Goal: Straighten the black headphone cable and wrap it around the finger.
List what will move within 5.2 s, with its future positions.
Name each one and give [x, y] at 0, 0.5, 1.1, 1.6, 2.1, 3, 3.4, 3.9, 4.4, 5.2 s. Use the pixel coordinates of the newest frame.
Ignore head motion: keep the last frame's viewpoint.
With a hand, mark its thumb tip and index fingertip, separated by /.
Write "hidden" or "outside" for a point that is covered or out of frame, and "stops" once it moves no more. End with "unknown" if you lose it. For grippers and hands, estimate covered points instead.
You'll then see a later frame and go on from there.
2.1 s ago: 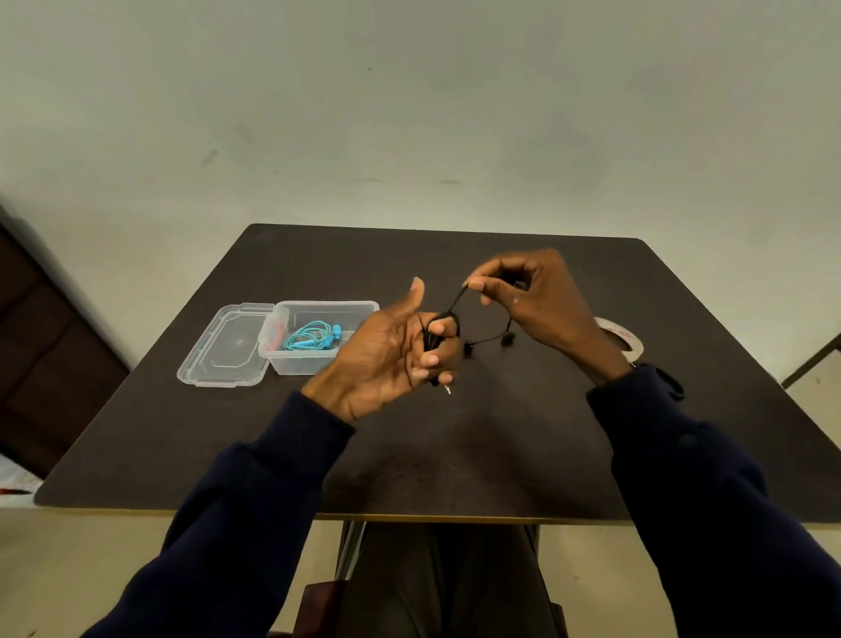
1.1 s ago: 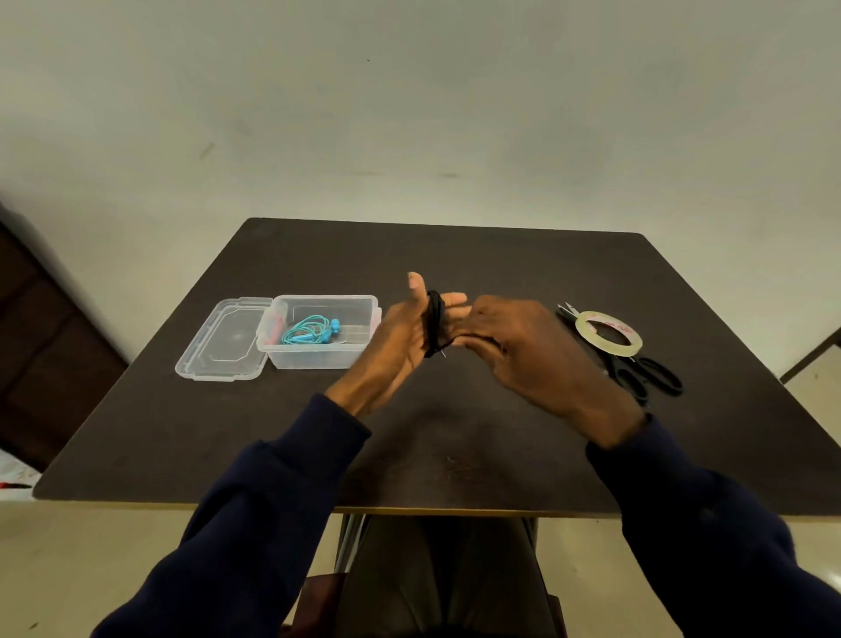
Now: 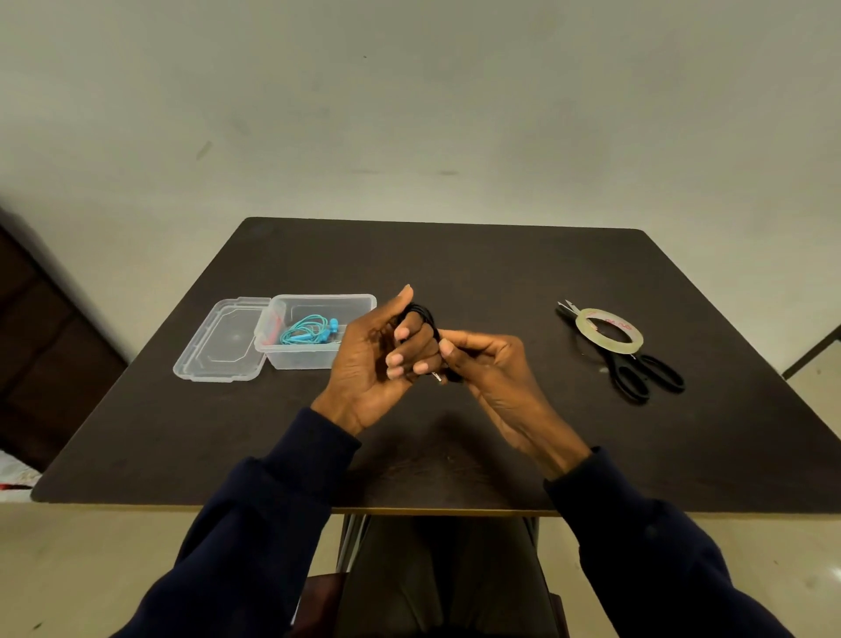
black wired earphones: [428, 329] [421, 339] [440, 337] [439, 350] [439, 352] [452, 326] [445, 327] [444, 323] [435, 331] [428, 335]
left hand: [414, 292]/[403, 339] [427, 296]/[440, 349] [429, 298]/[444, 341] [433, 328]/[437, 325] [429, 333]/[441, 338] [440, 365]/[438, 322] [446, 368]/[440, 330] [425, 347]/[418, 326] [426, 342]/[434, 336] [429, 341]/[417, 309]
right hand: [445, 343]/[431, 330] [444, 345]/[436, 331] [459, 330]/[455, 317] [463, 346]/[457, 335] [459, 349]/[455, 334] [477, 316]/[472, 302] [471, 321]/[466, 307] [469, 323]/[464, 310] [462, 329]/[458, 315] [456, 328]/[452, 315]

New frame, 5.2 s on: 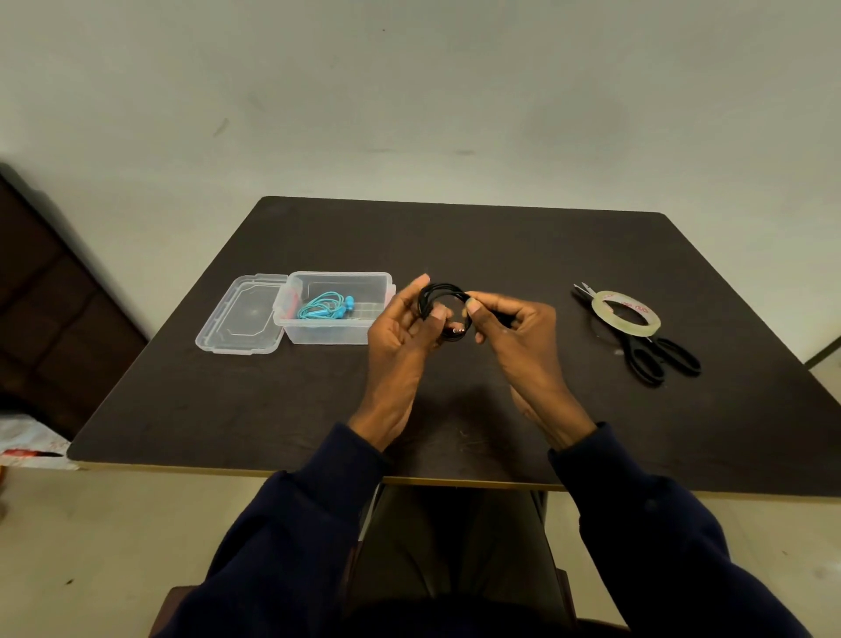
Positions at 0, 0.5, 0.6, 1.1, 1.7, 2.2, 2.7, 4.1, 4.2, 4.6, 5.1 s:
black wired earphones: [444, 310] [448, 289] [447, 287] [463, 290] [433, 307] [437, 310] [436, 316] [441, 321] [441, 323] [441, 331] [447, 331]
left hand: [445, 316]/[433, 285] [460, 330]/[430, 292] [459, 331]/[431, 295] [466, 348]/[456, 317] [440, 317]/[431, 296] [427, 304]/[431, 289] [431, 296]/[441, 290] [439, 293]/[447, 291] [440, 298]/[448, 294] [442, 307]/[453, 305] [451, 310]/[457, 307]
right hand: [472, 305]/[468, 292] [477, 282]/[476, 269] [476, 282]/[476, 269] [481, 276]/[485, 264] [460, 294]/[454, 281] [461, 297]/[455, 286] [459, 307]/[454, 294] [464, 328]/[446, 323] [476, 321]/[451, 324] [445, 334]/[441, 335] [451, 329]/[458, 320]

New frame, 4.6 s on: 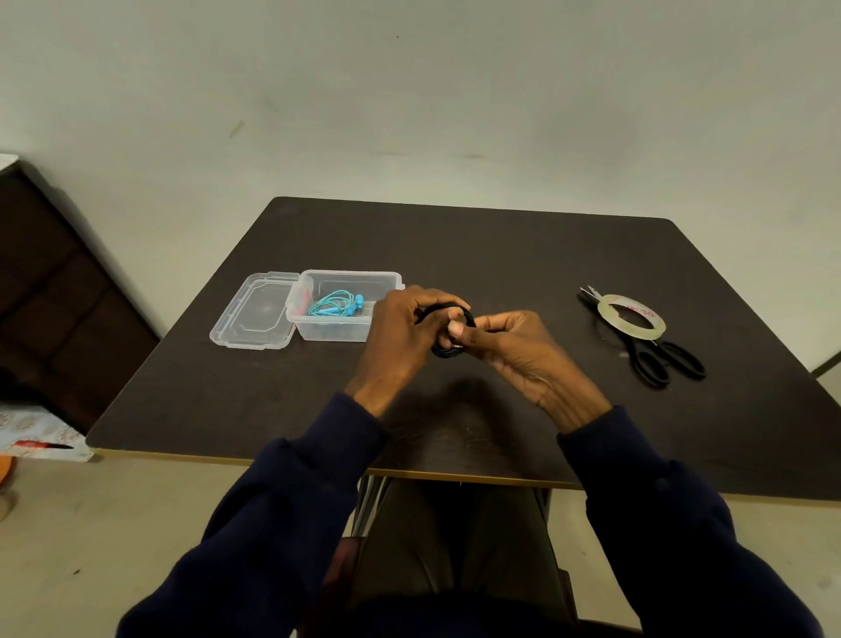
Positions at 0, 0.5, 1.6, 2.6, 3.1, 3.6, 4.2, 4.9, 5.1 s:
black wired earphones: [449, 329] [456, 330] [458, 335] [470, 343] [466, 341] [461, 331] [465, 331] [474, 322] [477, 313]
left hand: [451, 306]/[462, 304] [460, 309]/[466, 307] [454, 311]/[462, 306] [472, 321]/[478, 316] [464, 316]/[470, 309] [466, 308]/[467, 301] [466, 309]/[470, 303] [470, 290]/[480, 287] [469, 284]/[479, 280]
right hand: [454, 332]/[449, 333] [459, 327]/[466, 319] [474, 359]/[463, 341] [486, 342]/[479, 330] [486, 352]/[466, 341] [479, 339]/[477, 323] [483, 358]/[475, 316] [484, 366]/[464, 321] [468, 356]/[459, 335]

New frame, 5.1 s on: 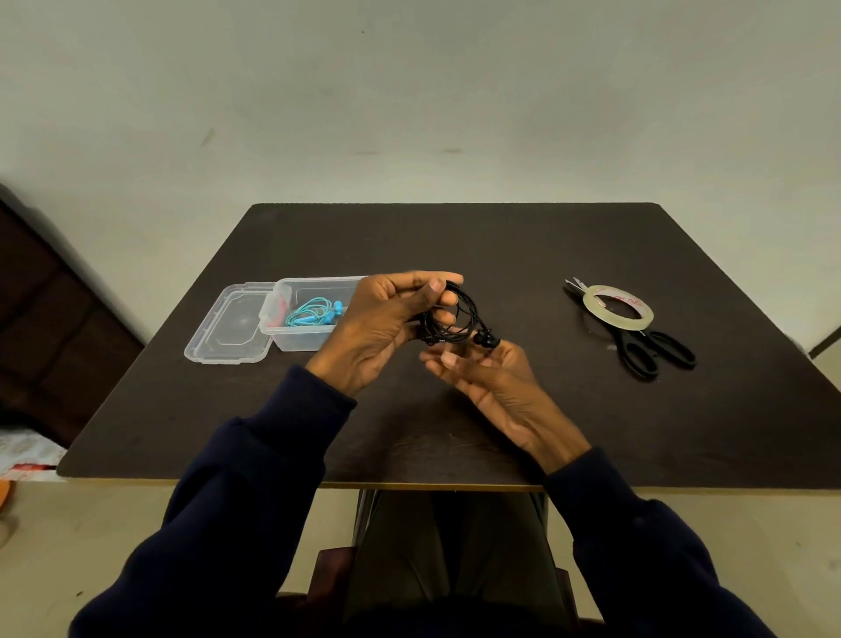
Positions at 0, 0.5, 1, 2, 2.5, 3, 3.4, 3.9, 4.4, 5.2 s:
black wired earphones: [452, 316] [453, 309] [462, 320] [468, 309] [477, 314] [478, 315] [466, 324] [455, 327] [463, 326] [458, 334]
left hand: [440, 287]/[453, 281] [438, 282]/[453, 275] [451, 291]/[466, 285] [452, 285]/[466, 277] [462, 286]/[480, 279] [464, 285]/[480, 279] [456, 293]/[468, 292] [445, 296]/[451, 291] [463, 317]/[448, 290] [449, 330]/[451, 322]
right hand: [444, 361]/[436, 338] [448, 348]/[439, 342] [457, 344]/[451, 329] [460, 349]/[459, 330] [441, 357]/[439, 345] [436, 361]/[431, 348] [464, 336]/[461, 316] [486, 338]/[459, 319] [464, 335]/[470, 314] [472, 334]/[470, 323]

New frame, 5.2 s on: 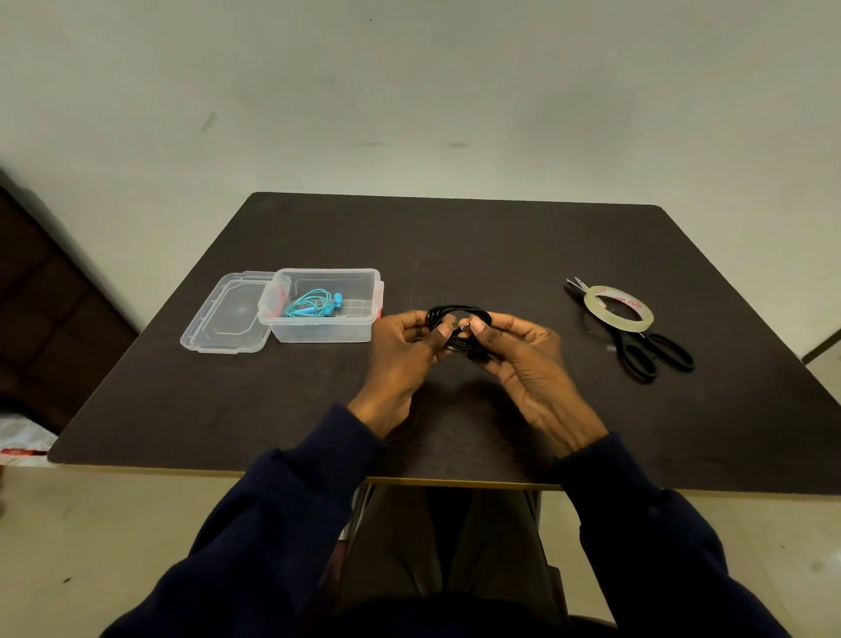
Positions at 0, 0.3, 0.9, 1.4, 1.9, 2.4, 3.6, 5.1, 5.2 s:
black wired earphones: [460, 330] [463, 326] [460, 329] [462, 322] [449, 325] [452, 335] [463, 329] [455, 309] [453, 307]
left hand: [451, 326]/[453, 318] [451, 327]/[461, 311] [449, 348]/[438, 318] [455, 366]/[447, 327] [457, 353]/[445, 319] [445, 347]/[441, 316] [447, 311]/[457, 307] [430, 293]/[434, 287] [431, 291]/[437, 281]
right hand: [474, 330]/[472, 319] [477, 325]/[472, 320] [473, 324]/[474, 317] [476, 317]/[472, 308] [463, 321]/[457, 316] [450, 338]/[454, 323] [471, 313]/[463, 316] [474, 337]/[476, 335] [478, 337]/[479, 335]

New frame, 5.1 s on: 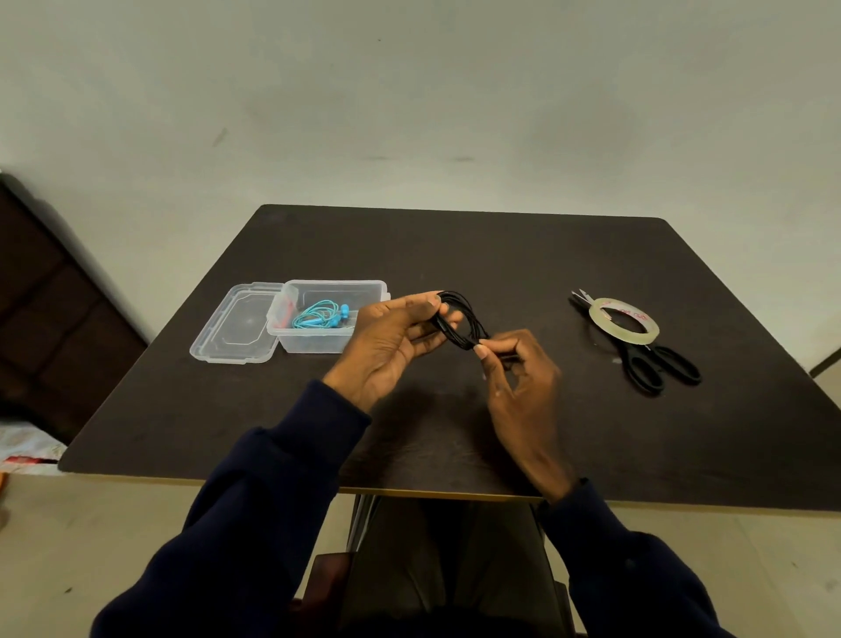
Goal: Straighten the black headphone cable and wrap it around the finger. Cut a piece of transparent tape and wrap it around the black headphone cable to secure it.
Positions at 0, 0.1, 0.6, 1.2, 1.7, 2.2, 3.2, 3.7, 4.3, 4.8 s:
black wired earphones: [461, 321] [460, 319] [454, 314] [463, 310] [461, 312] [459, 327] [470, 350] [464, 354] [462, 351] [464, 362]
roll of tape: [624, 321] [624, 321] [624, 321] [624, 321] [624, 321] [620, 316] [489, 323] [479, 322] [477, 326] [478, 329]
left hand: [437, 305]/[441, 299] [438, 303]/[443, 294] [442, 291]/[454, 280] [456, 283]/[475, 274] [458, 286]/[472, 279] [455, 302]/[471, 292] [473, 306]/[480, 316] [478, 314]/[483, 319] [467, 311]/[473, 316] [474, 323]/[480, 334]
right hand: [481, 349]/[482, 347] [485, 349]/[485, 347] [470, 356]/[471, 352] [480, 329]/[487, 325] [527, 334]/[531, 338] [605, 329]/[611, 320] [508, 347]/[502, 330] [498, 330]/[484, 341] [493, 359]/[483, 333] [488, 337]/[483, 349]

